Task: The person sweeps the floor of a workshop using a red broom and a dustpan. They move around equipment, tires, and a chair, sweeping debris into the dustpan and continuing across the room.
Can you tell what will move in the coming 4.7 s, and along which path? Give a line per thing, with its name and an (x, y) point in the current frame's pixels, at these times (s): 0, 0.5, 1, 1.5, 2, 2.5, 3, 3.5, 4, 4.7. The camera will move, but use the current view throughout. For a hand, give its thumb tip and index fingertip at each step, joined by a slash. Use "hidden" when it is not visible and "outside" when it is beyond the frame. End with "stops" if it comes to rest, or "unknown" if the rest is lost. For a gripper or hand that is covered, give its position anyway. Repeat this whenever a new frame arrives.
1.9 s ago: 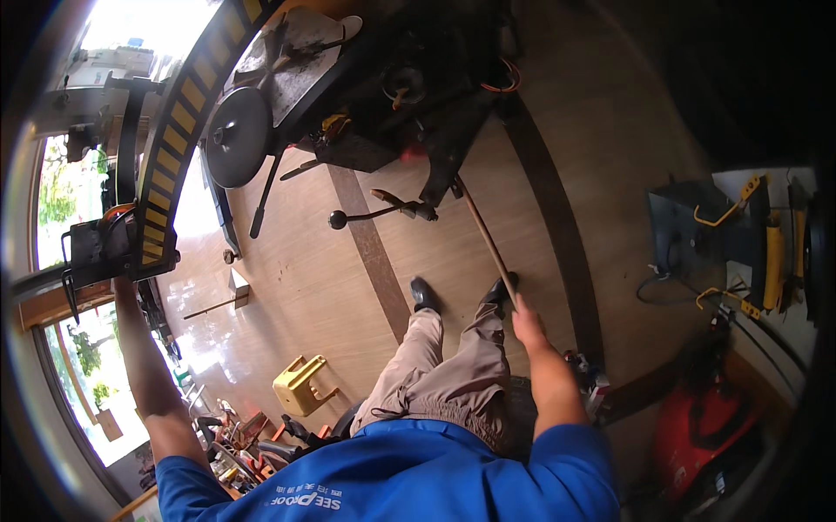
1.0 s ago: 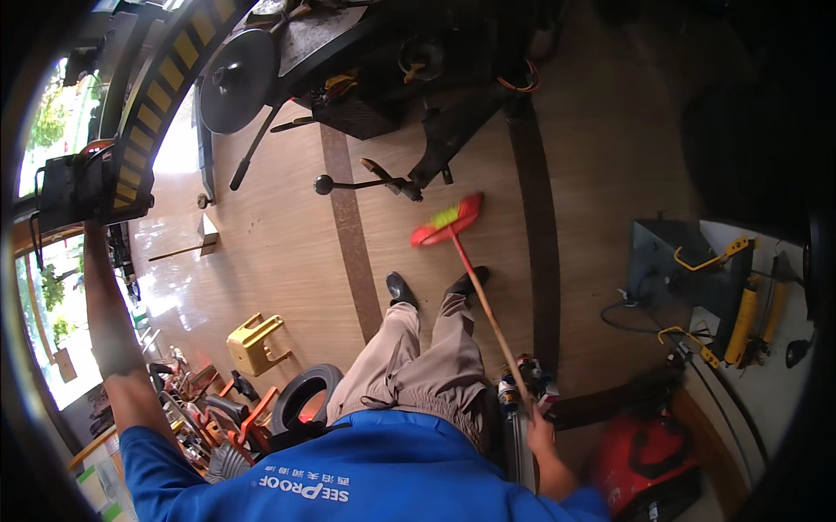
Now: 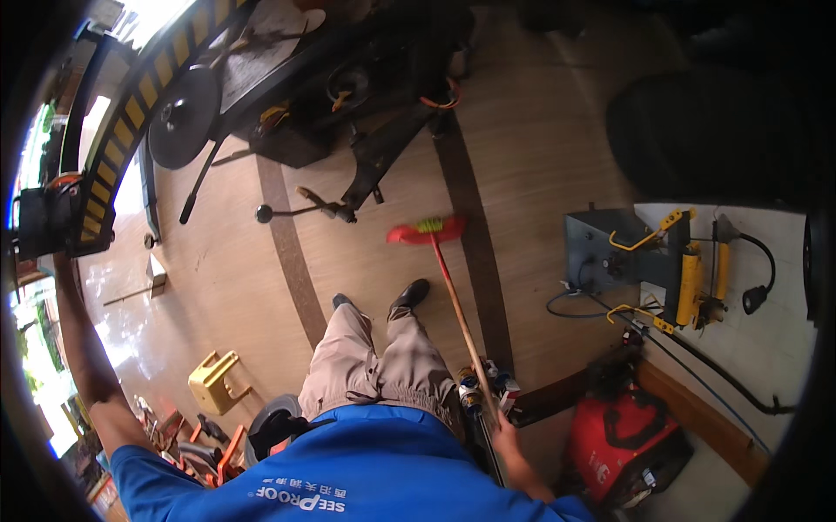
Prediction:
red broom with wooden handle: (460, 317) (509, 230) (542, 174) (523, 66) (509, 45) (588, 97) (533, 42) (614, 112) (613, 144) (638, 189)
left hand: (71, 187)/(66, 178) (94, 163)/(86, 154) (291, 242)/(289, 239) (329, 250)/(324, 257) (425, 280)/(420, 280) (446, 226)/(438, 232) (415, 198)/(412, 199) (434, 220)/(428, 217) (421, 166)/(415, 167) (402, 158)/(406, 151)
right hand: (493, 424)/(499, 407) (512, 327)/(522, 315) (562, 263)/(565, 254) (544, 111)/(543, 108) (547, 88)/(543, 85) (656, 160)/(650, 154) (560, 76)/(557, 81) (646, 164)/(643, 165) (628, 193)/(626, 192) (634, 213)/(630, 216)

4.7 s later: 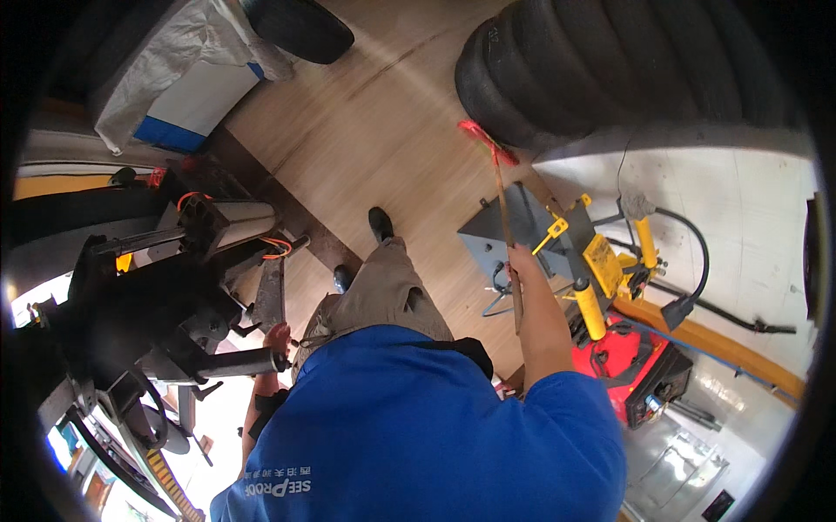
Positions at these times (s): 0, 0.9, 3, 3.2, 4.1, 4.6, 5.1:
red broom with wooden handle: (504, 215) (442, 265) (457, 379) (451, 382) (520, 387) (559, 329) (562, 350)
left hand: (284, 340)/(283, 324) (284, 336)/(282, 331) (328, 349)/(325, 340) (330, 358)/(327, 347) (341, 322)/(336, 319) (394, 362)/(388, 354) (422, 345)/(414, 335)
right hand: (508, 248)/(505, 252) (444, 320)/(450, 308) (438, 435)/(442, 428) (428, 432)/(433, 424) (484, 424)/(488, 417) (537, 350)/(537, 348) (532, 383)/(534, 379)

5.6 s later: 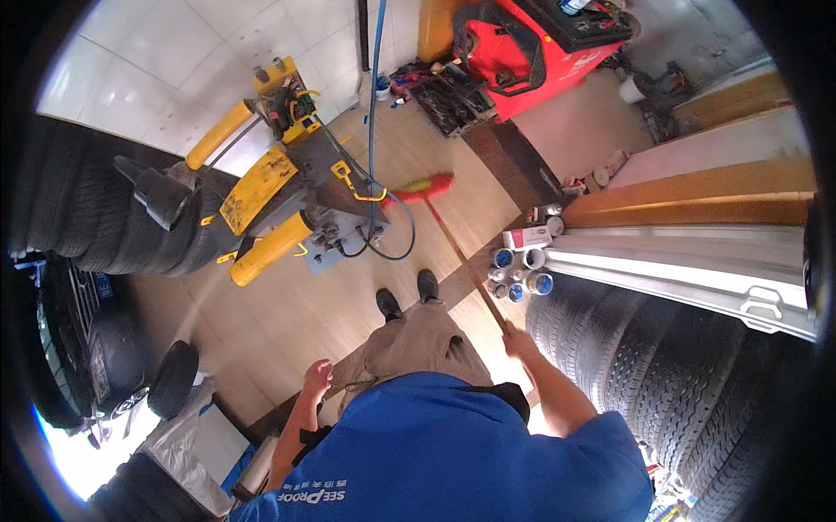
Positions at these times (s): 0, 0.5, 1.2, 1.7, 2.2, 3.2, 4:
red broom with wooden handle: (462, 257) (521, 255) (592, 157) (601, 151) (638, 122) (634, 129) (558, 185)
left hand: (329, 367)/(331, 364) (318, 328)/(318, 326) (373, 286)/(376, 281) (407, 187)/(406, 190) (441, 126)/(440, 131) (501, 106)/(491, 110) (388, 151)/(388, 154)
right hand: (502, 337)/(508, 320) (535, 344)/(540, 331) (587, 200)/(587, 202) (603, 197)/(602, 196) (624, 147)/(623, 149) (624, 151)/(628, 151) (559, 254)/(566, 245)

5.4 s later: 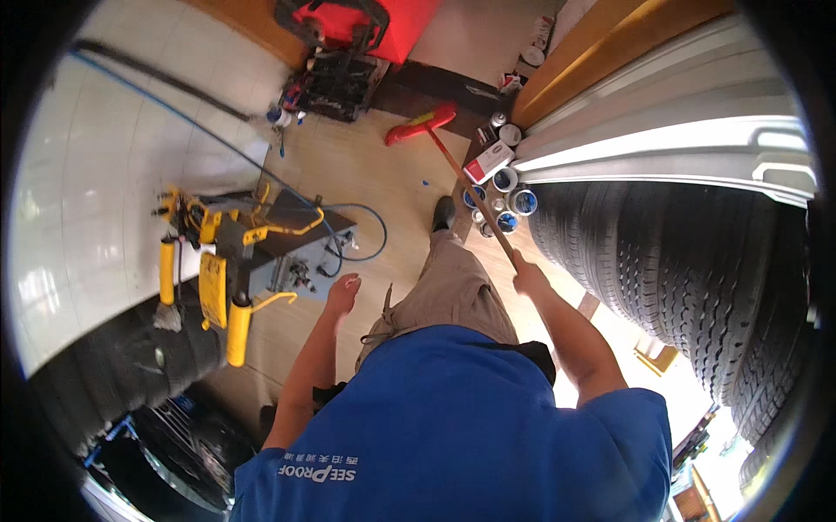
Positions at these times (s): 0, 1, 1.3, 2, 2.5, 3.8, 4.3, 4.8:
red broom with wooden handle: (477, 200) (494, 298) (544, 345) (561, 347) (585, 352) (601, 380) (561, 388) (591, 393)
left hand: (358, 280)/(356, 276) (407, 377)/(407, 370) (462, 394)/(461, 390) (484, 401)/(479, 395) (520, 413)/(515, 409) (582, 443)/(583, 440) (557, 444)/(553, 441) (589, 443)/(589, 440)
right hand: (520, 279)/(517, 248) (549, 352)/(544, 328) (598, 397)/(597, 375) (615, 387)/(612, 368) (620, 393)/(622, 374) (659, 383)/(651, 374) (609, 383)/(598, 377) (648, 391)/(641, 382)

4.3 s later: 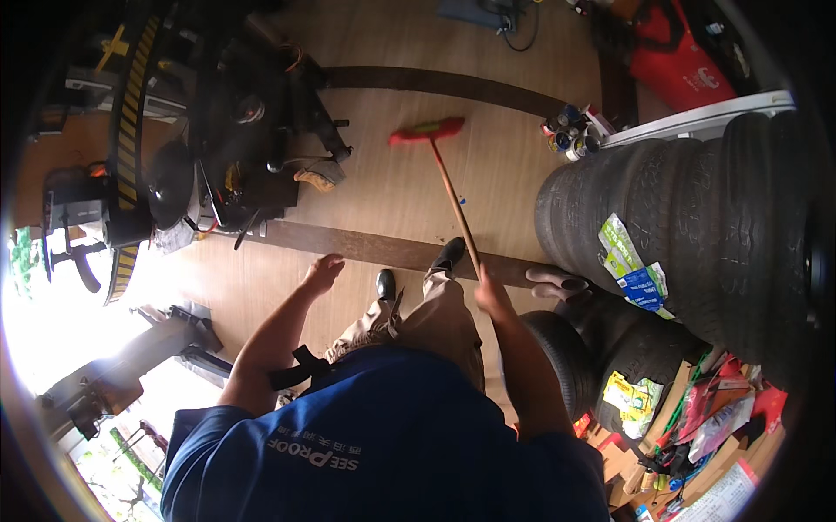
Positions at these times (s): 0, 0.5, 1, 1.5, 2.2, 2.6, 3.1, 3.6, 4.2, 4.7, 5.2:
red broom with wooden handle: (457, 209) (469, 251) (485, 241) (446, 285) (433, 293) (472, 315) (497, 345) (472, 355) (466, 338) stops
black car tire without labels: (555, 359) (555, 359) (555, 359) (555, 359) (555, 359) (555, 359) (555, 359) (555, 359) (555, 359) (554, 377) (554, 390)
left hand: (343, 264)/(342, 260) (328, 347)/(329, 349) (333, 309)/(332, 304) (313, 330)/(313, 328) (317, 360)/(318, 359) (331, 327)/(331, 326) (328, 316)/(327, 312) (369, 281)/(368, 276) (381, 284)/(378, 275) (550, 361)/(570, 357) (545, 403)/(570, 406)
right hand: (479, 284)/(483, 261) (509, 340)/(512, 323) (496, 317)/(506, 296) (486, 401)/(493, 374) (471, 386)/(475, 361) (479, 416)/(493, 395) (475, 427)/(487, 412) (436, 435)/(453, 423) (440, 374)/(446, 366) (434, 369)/(439, 361) (428, 372)/(436, 363)

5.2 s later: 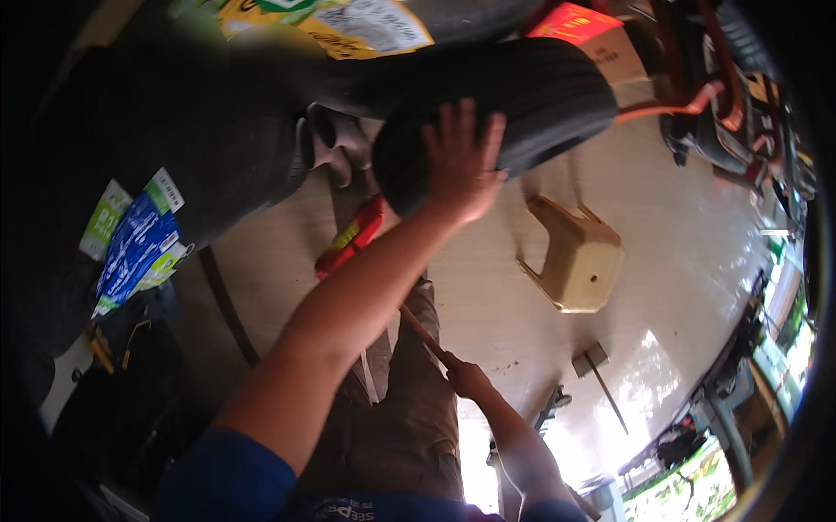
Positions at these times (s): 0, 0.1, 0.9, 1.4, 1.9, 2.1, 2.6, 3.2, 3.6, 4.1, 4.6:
red broom with wooden handle: (409, 317) (423, 334) (411, 295) (418, 300) (377, 304) (348, 294) (362, 268) (376, 279) (388, 259) (400, 266) (419, 317)
black car tire without labels: (496, 120) (497, 120) (458, 153) stops
pair of pinkish rubber boots: (334, 141) (334, 141) (334, 141) (331, 175) (289, 372) (299, 399) (301, 368) (298, 366) (300, 364) (296, 366) (281, 361)
left hand: (502, 174)/(497, 116) (531, 162)/(529, 106) (343, 191)/(324, 171) (326, 188)/(325, 191) (291, 389)/(286, 373) (296, 417)/(295, 420) (300, 396)/(298, 401) (298, 394)/(295, 398) (299, 391)/(296, 395) (295, 389)/(292, 393) (283, 387)/(279, 392)
right hand: (449, 372)/(445, 351) (451, 371)/(447, 349) (466, 370)/(469, 348) (474, 369)/(476, 349) (436, 347)/(437, 330) (374, 307)/(374, 293) (411, 313)/(415, 304) (420, 333)/(427, 318) (430, 325)/(439, 316) (427, 340)/(432, 335) (441, 391)/(446, 383)

